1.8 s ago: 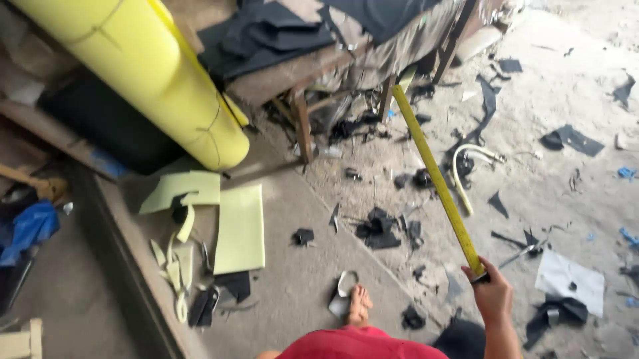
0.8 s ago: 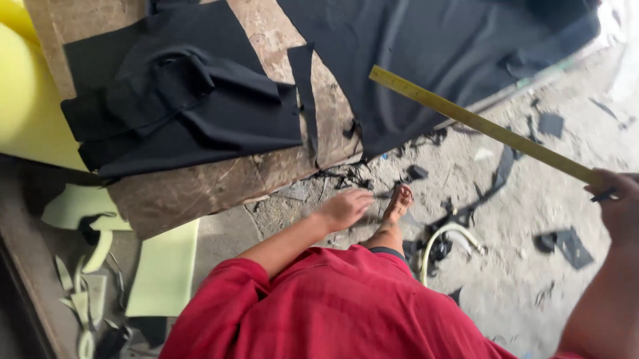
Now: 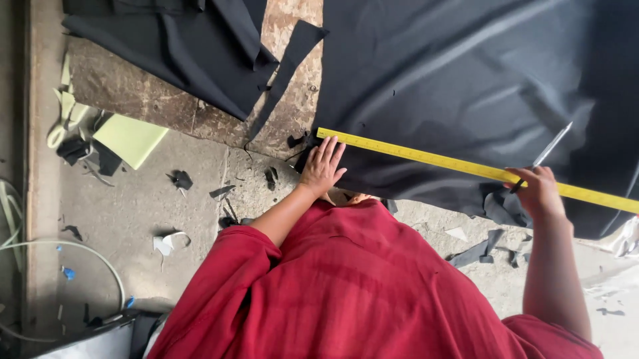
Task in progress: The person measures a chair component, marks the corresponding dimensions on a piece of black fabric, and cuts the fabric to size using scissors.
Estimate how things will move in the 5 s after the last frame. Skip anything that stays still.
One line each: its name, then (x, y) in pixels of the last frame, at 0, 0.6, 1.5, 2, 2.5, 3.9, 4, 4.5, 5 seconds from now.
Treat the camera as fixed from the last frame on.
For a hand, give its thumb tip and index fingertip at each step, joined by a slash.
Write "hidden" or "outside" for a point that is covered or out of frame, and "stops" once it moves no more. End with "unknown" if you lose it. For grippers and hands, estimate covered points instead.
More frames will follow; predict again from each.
long yellow ruler: (504, 177) (508, 174) (547, 177) (548, 181) (541, 179) (568, 82) (569, 43) outside outside
silver and black pen: (542, 157) (551, 158) (567, 192) (553, 173) (540, 169) (613, 98) (610, 68) (583, 14) outside
left hand: (346, 167)/(345, 142) (348, 162)/(345, 139) (351, 157)/(346, 134) (356, 152)/(348, 133) (354, 152)/(345, 133) (383, 75)/(380, 45) (385, 44)/(381, 11) (379, 14)/outside (389, 8)/outside
right hand: (505, 183)/(505, 165) (495, 167)/(511, 160) (578, 210)/(567, 199) (555, 153)/(543, 147) (515, 160)/(509, 157) (597, 94)/(596, 88) (590, 59)/(597, 51) (563, 15)/outside outside

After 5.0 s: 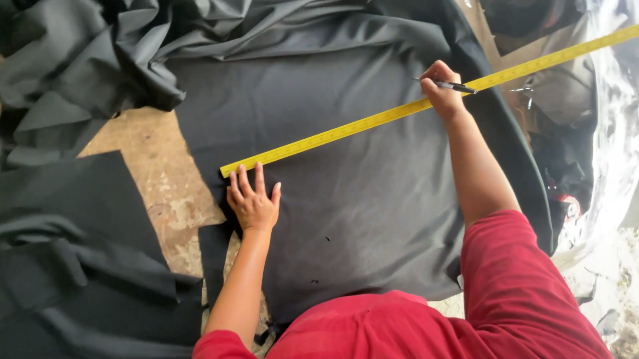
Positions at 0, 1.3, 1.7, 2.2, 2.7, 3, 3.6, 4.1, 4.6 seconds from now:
long yellow ruler: (449, 96) (451, 93) (464, 110) (422, 210) (415, 218) (418, 218) (407, 192) (398, 194) (394, 178)
silver and black pen: (446, 86) (444, 82) (482, 117) (452, 294) (468, 312) (478, 323) (539, 327) (431, 71) (386, 40)
left hand: (278, 182)/(258, 163) (280, 182)/(261, 163) (275, 181)/(252, 165) (408, 215)/(406, 191) (424, 221)/(416, 192) (421, 218)/(415, 189) (418, 225)/(411, 193) (412, 228)/(405, 199) (413, 224)/(404, 194)
right hand: (425, 82)/(424, 81) (418, 88)/(418, 88) (454, 121)/(472, 103) (441, 279)/(447, 277) (456, 295)/(461, 301) (449, 312)/(462, 307) (544, 294)/(534, 286) (407, 61)/(403, 65) (368, 50)/(363, 53)

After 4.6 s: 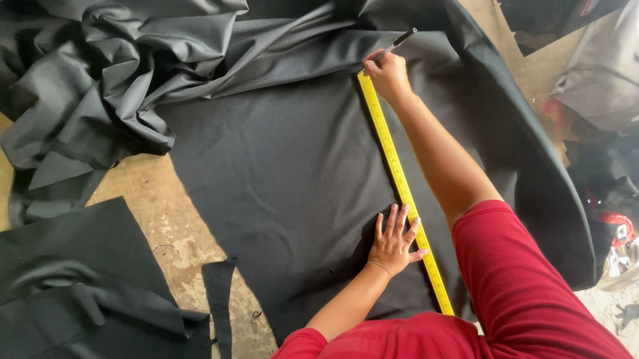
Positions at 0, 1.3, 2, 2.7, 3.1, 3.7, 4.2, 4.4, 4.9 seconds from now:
long yellow ruler: (407, 199) (407, 204) (427, 211) (428, 201) (425, 194) (428, 201) (436, 214) (444, 220) (449, 230)
silver and black pen: (389, 49) outside (485, 353) (498, 221) (418, 110) (460, 255) (464, 258) outside outside
left hand: (430, 250)/(419, 217) (431, 250)/(420, 217) (439, 236)/(430, 203) (443, 238)/(430, 204) (437, 230)/(429, 197) (443, 237)/(431, 203) (444, 234)/(434, 201) (445, 235)/(435, 203) (464, 305)/(446, 276)
right hand: (370, 62)/(365, 65) (456, 353)/(476, 345) (461, 346)/(477, 340) (487, 217)/(491, 210) (412, 104)/(414, 113) (452, 250)/(460, 261) (457, 253)/(462, 254) (513, 355)/(509, 340) outside

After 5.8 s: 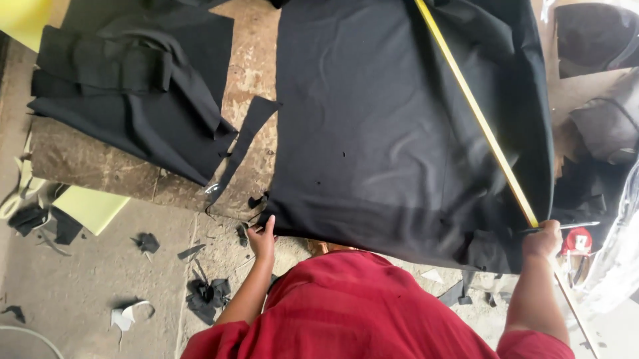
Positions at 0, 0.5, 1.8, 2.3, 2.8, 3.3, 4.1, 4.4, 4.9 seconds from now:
long yellow ruler: (511, 182) (507, 224) (370, 116) (379, 119) (401, 89) (380, 63) (381, 67) (372, 66) (371, 68)
silver and black pen: (559, 227) (560, 299) (539, 37) (598, 31) (516, 73) (500, 35) outside (409, 8) (386, 29)
large black fabric sheet: (409, 115) (399, 141) (389, 96) (402, 99) (403, 89) stops
left hand: (271, 216)/(262, 224) (256, 258)/(249, 266) (354, 111)/(343, 87) (353, 108)/(343, 85) (348, 76)/(317, 55) (342, 60)/(313, 43) (340, 67)/(309, 42) (342, 63)/(310, 45) (343, 63)/(310, 45)
right hand: (537, 229)/(542, 223) (538, 295)/(547, 294) (470, 94)/(497, 79) (543, 68)/(562, 60) (485, 116)/(490, 117) (469, 81)/(476, 79) (318, 26)/(316, 29) (385, 51)/(384, 52) (361, 62)/(365, 62)

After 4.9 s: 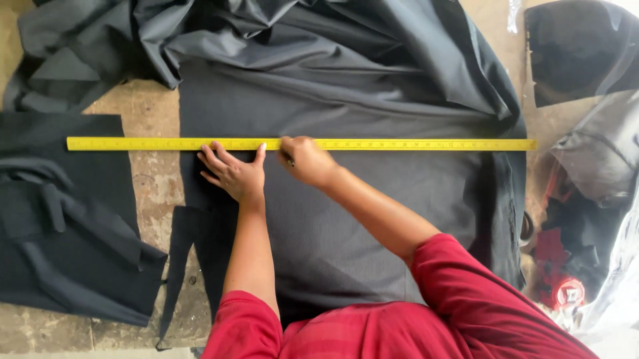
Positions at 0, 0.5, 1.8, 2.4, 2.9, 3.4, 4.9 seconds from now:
long yellow ruler: (300, 145) (312, 136) (599, 258) stops
silver and black pen: (288, 157) (398, 160) hidden (523, 269) stops
large black fabric sheet: (349, 140) (349, 140) (331, 159) (353, 162) (353, 170) (358, 208) (351, 236)
scissors with dark handles: (526, 225) (526, 225) hidden (498, 198) (615, 224) (610, 309) outside
left hand: (264, 148)/(215, 143) (255, 178)/(225, 171) (363, 321)/(364, 321) (356, 317)/(352, 312) (365, 331)/(357, 318) outside/(384, 347) outside
right hand: (281, 155)/(286, 153) (384, 171)/(390, 161) (512, 217)/(516, 203) (483, 223)/(502, 206) outside/(616, 247) (584, 315)/(618, 325) outside

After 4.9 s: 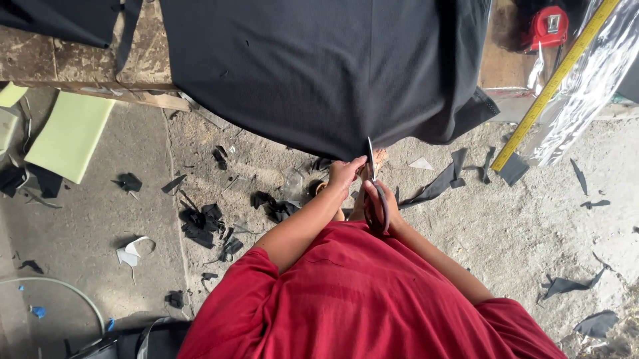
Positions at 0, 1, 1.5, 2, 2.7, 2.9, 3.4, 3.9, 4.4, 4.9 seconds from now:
large black fabric sheet: (329, 45) (334, 24) (331, 15) outside outside outside outside outside outside outside
scissors with dark handles: (374, 189) (378, 134) (381, 101) (385, 71) (388, 14) (386, 5) outside outside outside outside
left hand: (366, 158)/(361, 163) (365, 162)/(361, 163) (365, 163)/(358, 165) (359, 165)/(353, 164) (328, 156)/(324, 159) (324, 160)/(320, 164) (312, 153)/(313, 154) (309, 156)/(310, 158) (308, 159)/(309, 158) (313, 166)/(309, 167)
right hand: (365, 181)/(365, 196) (361, 127)/(361, 142) (370, 84)/(369, 101) (373, 56)/(373, 73) outside/(374, 29) outside/(372, 14) outside outside outside outside

